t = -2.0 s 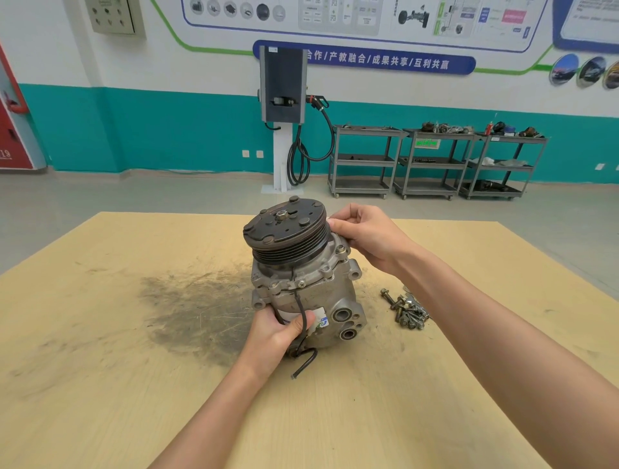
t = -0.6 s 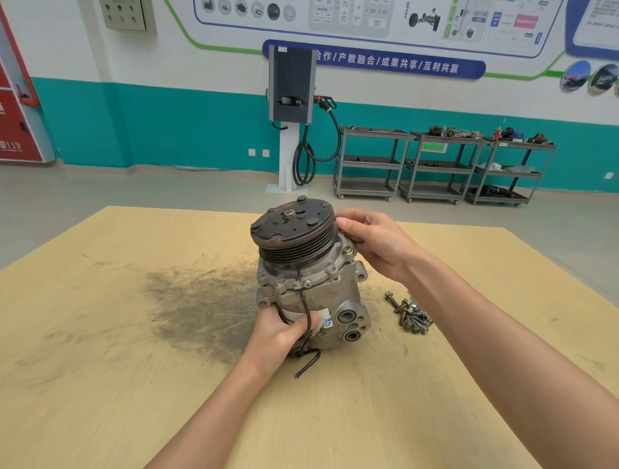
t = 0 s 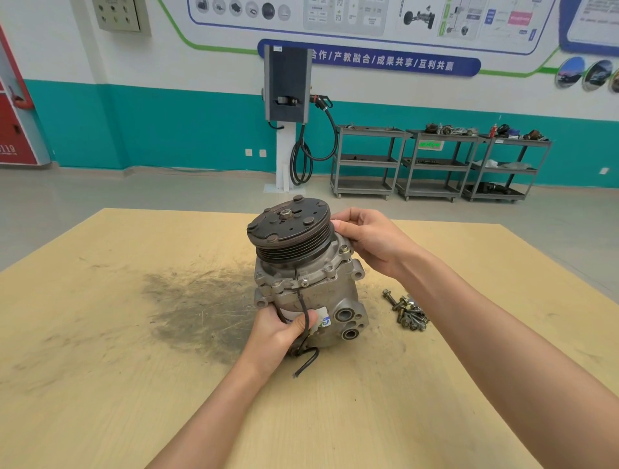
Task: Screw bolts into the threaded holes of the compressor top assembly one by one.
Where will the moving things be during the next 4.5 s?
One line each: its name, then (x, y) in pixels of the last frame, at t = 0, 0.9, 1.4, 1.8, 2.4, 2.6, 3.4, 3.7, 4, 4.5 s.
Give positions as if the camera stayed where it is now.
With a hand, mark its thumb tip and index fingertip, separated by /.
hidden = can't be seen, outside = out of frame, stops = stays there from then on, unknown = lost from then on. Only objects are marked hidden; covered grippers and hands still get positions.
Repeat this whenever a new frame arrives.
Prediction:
small steel bolt: hidden hidden hidden hidden hidden hidden hidden (417, 306) (411, 275) (342, 247)
right hand: (329, 228)/(327, 226) (329, 225)/(332, 225) (332, 223)/(329, 224) (334, 223)/(326, 221) (331, 224)/(328, 227) (330, 223)/(331, 227) (426, 308)/(418, 306) (416, 310)/(417, 308) (416, 277)/(415, 275) (342, 244)/(341, 240)

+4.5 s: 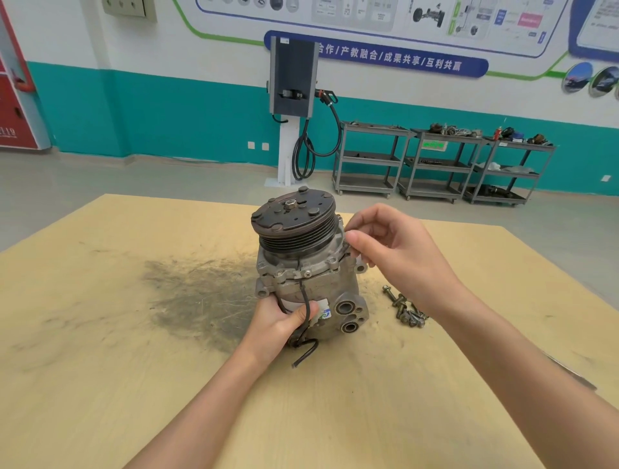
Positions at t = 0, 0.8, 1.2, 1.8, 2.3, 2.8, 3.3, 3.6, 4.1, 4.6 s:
small steel bolt: (346, 239) (352, 247) (329, 243) (323, 248) stops
right hand: (346, 236)/(345, 232) (356, 245)/(345, 252) (328, 246)/(327, 242) (320, 249)/(327, 245) (321, 250)/(323, 249) (315, 248)/(323, 247) (322, 247)/(323, 249) (312, 250)/(330, 251) (313, 251)/(328, 246) (316, 250)/(325, 247)

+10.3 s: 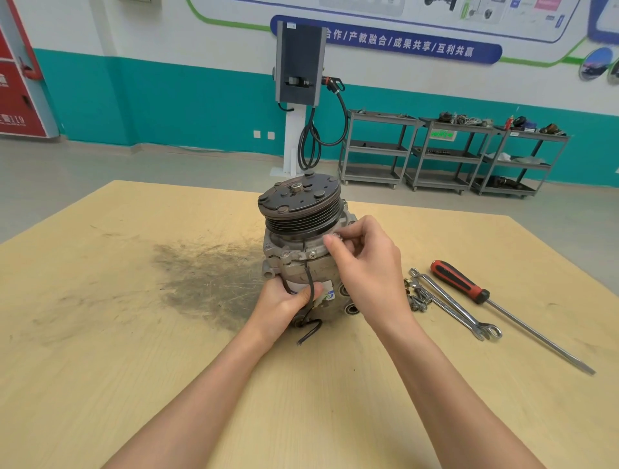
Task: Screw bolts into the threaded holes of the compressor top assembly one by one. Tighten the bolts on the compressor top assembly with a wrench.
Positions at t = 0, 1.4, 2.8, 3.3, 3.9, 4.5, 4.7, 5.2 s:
right hand: (325, 233)/(335, 238) (322, 231)/(339, 238) (326, 229)/(337, 235) (326, 235)/(330, 234) (332, 231)/(330, 240) (390, 237)/(389, 232) (452, 278)/(451, 283) (441, 311)/(456, 310)

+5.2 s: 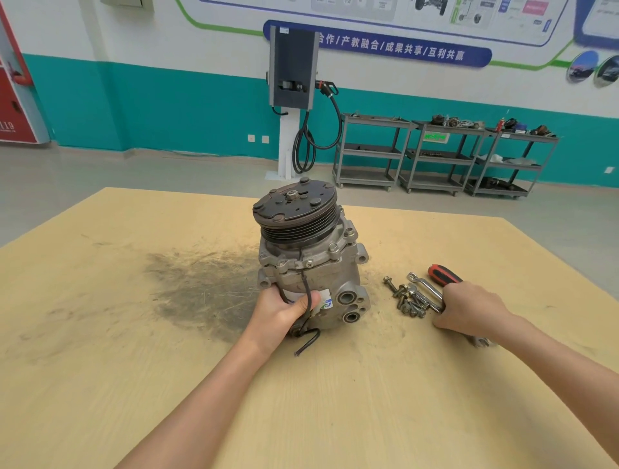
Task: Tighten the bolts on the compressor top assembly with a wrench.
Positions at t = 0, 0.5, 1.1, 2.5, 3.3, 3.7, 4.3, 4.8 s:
silver open-end wrench: (442, 313) (413, 190) (369, 210) (319, 308) (394, 224) (389, 211) (404, 243) (418, 198)
right hand: (440, 316)/(454, 315) (410, 182)/(409, 192) (373, 197)/(367, 212) (314, 270)/(332, 284) (390, 211)/(365, 232) (385, 198)/(366, 219) (386, 227)/(374, 240) (414, 184)/(390, 206)

